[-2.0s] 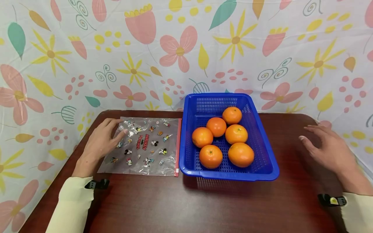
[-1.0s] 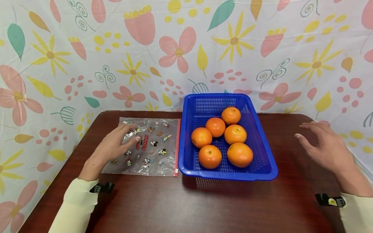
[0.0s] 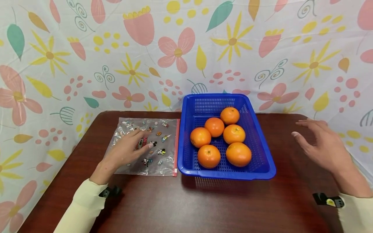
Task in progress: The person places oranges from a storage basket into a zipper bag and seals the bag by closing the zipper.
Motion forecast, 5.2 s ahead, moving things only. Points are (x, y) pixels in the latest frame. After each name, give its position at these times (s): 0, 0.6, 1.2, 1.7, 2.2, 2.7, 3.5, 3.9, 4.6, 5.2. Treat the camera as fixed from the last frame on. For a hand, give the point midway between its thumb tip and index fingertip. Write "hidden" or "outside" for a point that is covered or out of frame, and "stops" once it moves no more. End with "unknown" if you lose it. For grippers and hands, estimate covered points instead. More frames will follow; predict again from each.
clear cartoon-print zipper bag with red zip: (141, 146) (141, 146) (141, 146) (141, 146) (141, 146) (140, 147) (134, 157) (134, 156) (133, 155) (132, 153)
left hand: (157, 140) (165, 144) (172, 147) (178, 155) (179, 157) (178, 159) (172, 163) (171, 164) (169, 164) (163, 157)
right hand: (303, 128) (299, 128) (295, 128) (291, 131) (288, 132) (286, 134) (283, 136) (280, 139) (275, 142) (273, 143)

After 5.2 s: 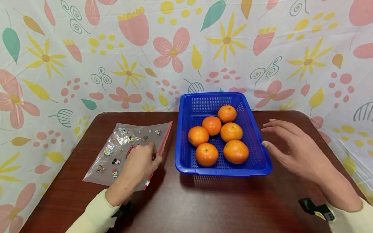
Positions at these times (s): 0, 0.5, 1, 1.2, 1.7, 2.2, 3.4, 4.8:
clear cartoon-print zipper bag with red zip: (130, 153) (134, 155) (138, 154) (139, 154) (143, 154) (149, 153) (160, 150) (164, 145)
left hand: (161, 156) (161, 153) (161, 150) (162, 150) (169, 149) (172, 147) (184, 146) (186, 149)
right hand: (269, 139) (262, 141) (252, 139) (247, 137) (231, 137) (224, 138) (197, 131) (195, 126)

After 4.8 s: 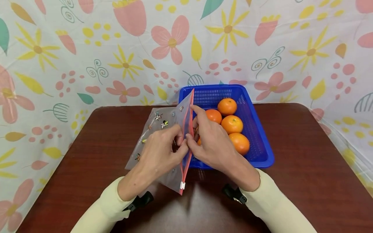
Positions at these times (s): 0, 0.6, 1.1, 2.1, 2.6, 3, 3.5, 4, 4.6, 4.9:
clear cartoon-print zipper bag with red zip: (164, 139) (170, 130) (180, 123) (172, 105) (171, 108) (170, 109) (168, 120) (170, 124) (162, 137) (160, 137)
left hand: (187, 143) (184, 142) (178, 141) (122, 130) (118, 127) (121, 127) (135, 128) (148, 132) (143, 129) (144, 127)
right hand: (195, 120) (199, 115) (195, 121) (219, 112) (223, 113) (219, 115) (209, 117) (203, 117) (193, 124) (193, 125)

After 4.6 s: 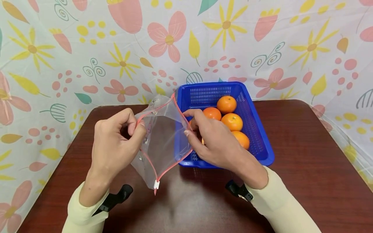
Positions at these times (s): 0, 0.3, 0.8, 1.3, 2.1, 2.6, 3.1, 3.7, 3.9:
clear cartoon-print zipper bag with red zip: (159, 137) (158, 138) (154, 136) (146, 138) (142, 138) stops
left hand: (139, 130) (140, 128) (139, 124) (133, 121) (130, 121) (132, 121) (134, 121) stops
right hand: (191, 123) (191, 124) (193, 124) (202, 126) (208, 136) (208, 143) (210, 146) stops

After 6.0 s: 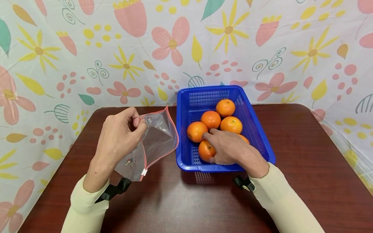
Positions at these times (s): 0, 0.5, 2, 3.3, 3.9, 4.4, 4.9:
orange: (209, 150) (209, 150) (208, 144) (205, 138) (204, 136) (199, 133) (188, 131)
right hand: (213, 149) (213, 150) (213, 147) (210, 139) (208, 136) (203, 132) (192, 130)

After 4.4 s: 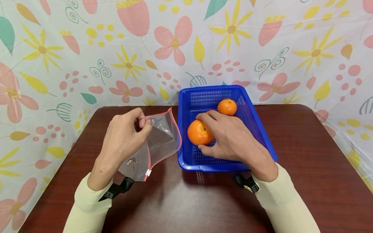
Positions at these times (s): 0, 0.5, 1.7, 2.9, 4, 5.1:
orange: (200, 133) (190, 130) (161, 138) (158, 138) (157, 141) (153, 138)
right hand: (205, 132) (193, 130) (164, 139) (163, 140) (162, 143) (166, 136)

